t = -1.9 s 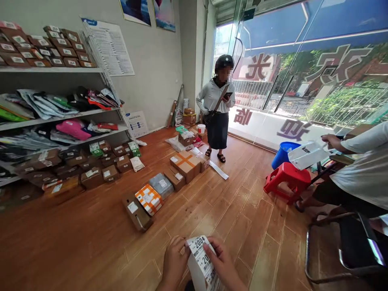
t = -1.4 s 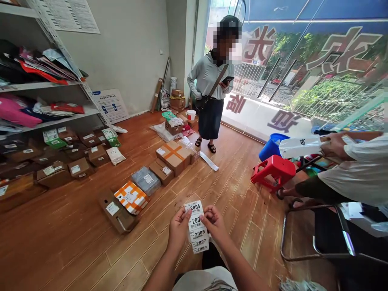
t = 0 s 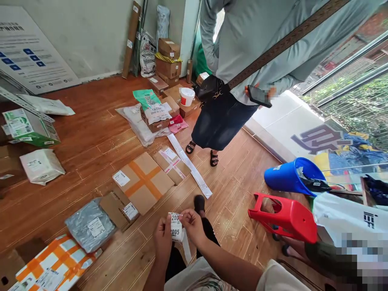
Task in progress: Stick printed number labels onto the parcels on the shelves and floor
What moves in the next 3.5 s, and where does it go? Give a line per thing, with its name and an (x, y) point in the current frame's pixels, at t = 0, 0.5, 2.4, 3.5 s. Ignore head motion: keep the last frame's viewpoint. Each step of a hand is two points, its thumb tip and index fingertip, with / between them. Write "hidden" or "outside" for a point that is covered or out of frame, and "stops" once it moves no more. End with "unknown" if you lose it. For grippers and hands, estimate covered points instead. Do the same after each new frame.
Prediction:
strip of printed number labels: (176, 229) (190, 181) (187, 182) (184, 201)
left hand: (172, 217)/(172, 224) (188, 176)/(189, 182) unknown
right hand: (179, 217)/(182, 217) (188, 173)/(188, 174) (187, 179)/(187, 179) (185, 180)/(187, 178)

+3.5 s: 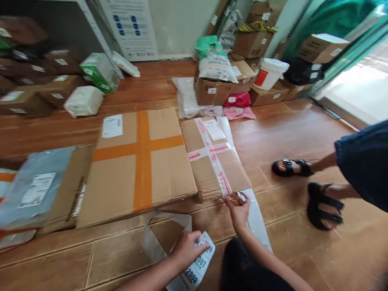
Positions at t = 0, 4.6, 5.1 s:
right hand: (226, 196)/(232, 195) (215, 197)/(209, 202) (223, 203)/(217, 205)

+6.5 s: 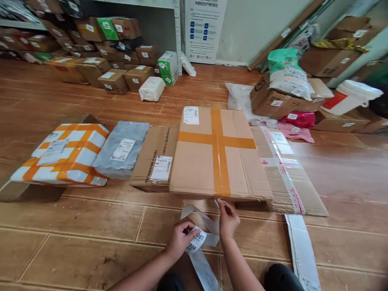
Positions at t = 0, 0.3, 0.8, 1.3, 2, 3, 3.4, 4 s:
strip of printed number labels: (195, 241) (175, 227) (146, 226) (133, 223) (123, 232) hidden hidden hidden
number label 2008: hidden hidden hidden hidden (128, 218) outside outside (22, 147)
left hand: (199, 230)/(194, 236) (174, 217)/(175, 215) (146, 211)/(147, 213) (137, 211)/(135, 217) (125, 214)/(126, 217) outside outside unknown
right hand: (220, 201)/(224, 201) (211, 207)/(210, 205) (151, 212)/(154, 211) (148, 201)/(150, 200) (150, 193)/(150, 194) outside outside (28, 141)/(36, 146)

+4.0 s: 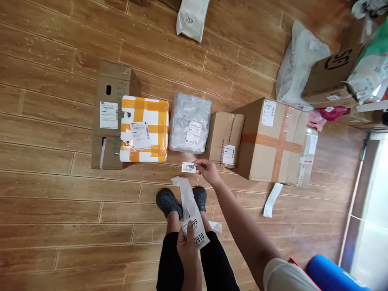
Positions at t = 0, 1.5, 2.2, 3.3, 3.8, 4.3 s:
strip of printed number labels: hidden (159, 218) (150, 223) (130, 245) (137, 242) (138, 233)
number label 2009: hidden (155, 213) (146, 218) hidden (145, 173) (146, 167)

